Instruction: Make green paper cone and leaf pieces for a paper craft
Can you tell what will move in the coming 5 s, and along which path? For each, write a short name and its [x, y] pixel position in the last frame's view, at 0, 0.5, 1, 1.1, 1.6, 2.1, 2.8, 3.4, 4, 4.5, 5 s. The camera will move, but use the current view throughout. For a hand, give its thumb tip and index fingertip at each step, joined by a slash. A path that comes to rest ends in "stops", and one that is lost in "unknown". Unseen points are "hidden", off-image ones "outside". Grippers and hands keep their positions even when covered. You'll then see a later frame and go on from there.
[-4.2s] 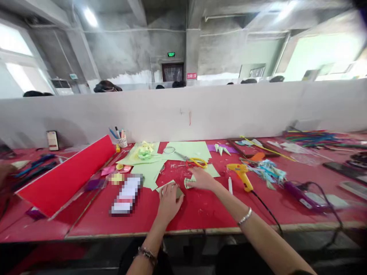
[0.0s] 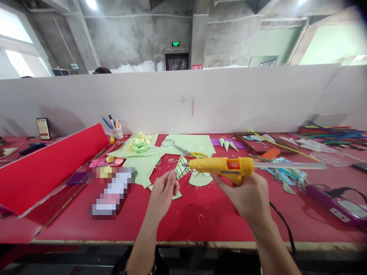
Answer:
green paper cone with black grid lines: [182, 168] [181, 167] [183, 169] [183, 169] [186, 174] [187, 177] [188, 177] stops
yellow hot glue gun: [228, 167] [225, 167] [232, 166] [239, 166] [230, 169] [225, 170] [230, 169] [236, 166] [245, 158] [261, 168] [255, 167]
left hand: [175, 171]/[174, 190] [176, 173]/[178, 187] [176, 174]/[179, 184] [176, 175]/[176, 189] [177, 177]/[173, 195] [178, 180]/[176, 192] [180, 181]/[178, 192] [179, 180]/[178, 191] [176, 180]/[173, 198] [180, 178]/[177, 196] [180, 177]/[178, 193]
right hand: [214, 173]/[230, 181] [216, 173]/[228, 176] [222, 173]/[235, 180] [226, 172]/[239, 181] [224, 175]/[233, 176] [222, 177]/[229, 172] [226, 176]/[233, 172] [231, 175]/[238, 174] [237, 165]/[246, 165] [260, 177]/[262, 174] [254, 176]/[254, 175]

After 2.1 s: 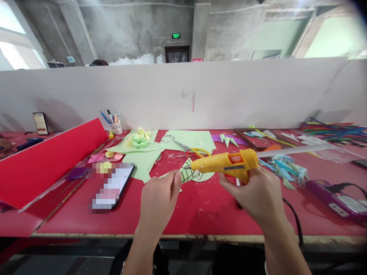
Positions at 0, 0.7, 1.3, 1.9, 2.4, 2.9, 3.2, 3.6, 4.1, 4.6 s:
green paper cone with black grid lines: [187, 172] [189, 172] [189, 172] [188, 170] [191, 170] [190, 170] [187, 168] [200, 173] [202, 179] [202, 179]
yellow hot glue gun: [231, 163] [234, 162] [240, 159] [249, 151] [261, 162] [255, 162] [259, 165] stops
left hand: [178, 175]/[176, 187] [180, 176]/[178, 187] [179, 175]/[178, 186] [176, 175]/[174, 192] [181, 173]/[177, 191] [180, 172]/[178, 188] [178, 169]/[177, 186] [188, 175]/[190, 169] [194, 182]/[196, 173] [193, 183]/[195, 173]
right hand: [223, 172]/[231, 167] [227, 171]/[234, 167] [232, 170]/[240, 169] [238, 160]/[247, 161] [260, 172]/[262, 170] [254, 171]/[254, 170] [261, 176]/[268, 181] [231, 168]/[218, 170] [210, 174]/[213, 186] [207, 180]/[208, 186]

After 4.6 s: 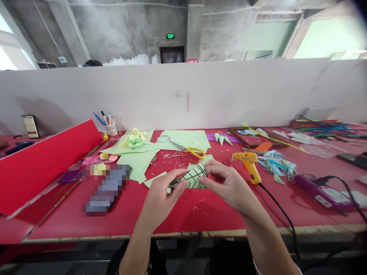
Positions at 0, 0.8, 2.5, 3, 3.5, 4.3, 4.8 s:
green paper cone with black grid lines: [194, 177] [193, 177] [204, 165] [207, 165] [198, 172] [189, 172] [190, 171]
right hand: [199, 178]/[200, 183] [201, 177]/[203, 180] [215, 168]/[219, 170] [218, 166]/[222, 169] [206, 173]/[209, 178] [187, 176]/[191, 181] [194, 169]/[199, 180]

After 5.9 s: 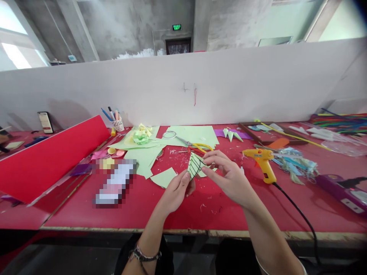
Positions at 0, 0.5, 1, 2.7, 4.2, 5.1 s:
green paper cone with black grid lines: [194, 166] [194, 170] [192, 171] [185, 167] [191, 170] [191, 168]
yellow hot glue gun: [262, 160] [262, 160] [262, 160] hidden [220, 156] [221, 155]
left hand: [190, 172]/[193, 185] [193, 173]/[196, 165] [189, 170]/[194, 164] [179, 168]/[182, 163] [182, 169]/[186, 181] [182, 168]/[188, 169]
right hand: [203, 168]/[202, 166] [201, 173]/[200, 175] [198, 173]/[198, 174] unknown

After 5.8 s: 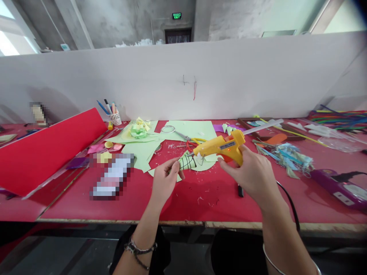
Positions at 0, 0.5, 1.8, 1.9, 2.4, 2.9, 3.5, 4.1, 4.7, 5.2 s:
green paper cone with black grid lines: [187, 162] [188, 162] [185, 159] [185, 159] [190, 158] [194, 160] [202, 158] [187, 164] [193, 165] [188, 166]
yellow hot glue gun: [224, 147] [222, 147] [263, 152] [264, 152] [265, 155] stops
left hand: [178, 162]/[185, 162] [179, 163]/[185, 161] [179, 161]/[181, 152] [179, 160]/[180, 151] [186, 162]/[184, 151] [194, 167]/[190, 154] [133, 157]/[138, 154] [186, 184]/[178, 152] [199, 173]/[198, 163] [193, 173]/[193, 165]
right hand: [221, 158]/[231, 157] [224, 158]/[231, 156] [263, 161]/[266, 164] [261, 162]/[267, 165] [217, 156]/[214, 148] [199, 159]/[197, 161] [209, 156]/[209, 158] [194, 167]/[190, 167] [207, 164]/[208, 160] [215, 161]/[214, 165]

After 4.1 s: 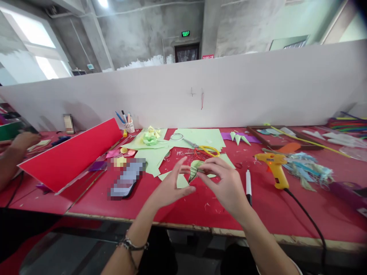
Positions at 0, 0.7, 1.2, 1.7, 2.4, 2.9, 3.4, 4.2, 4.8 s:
left hand: [193, 188]/[186, 159] [205, 178]/[204, 169] [200, 178]/[200, 171] [197, 178]/[196, 171] [195, 175]/[193, 166] [195, 175]/[192, 166] [194, 174]/[193, 166] [194, 175]/[190, 165] [188, 172]/[196, 167]
right hand: [200, 172]/[197, 172] [212, 170]/[213, 167] [220, 167]/[219, 171] [213, 169]/[209, 176] outside/[242, 262] unknown

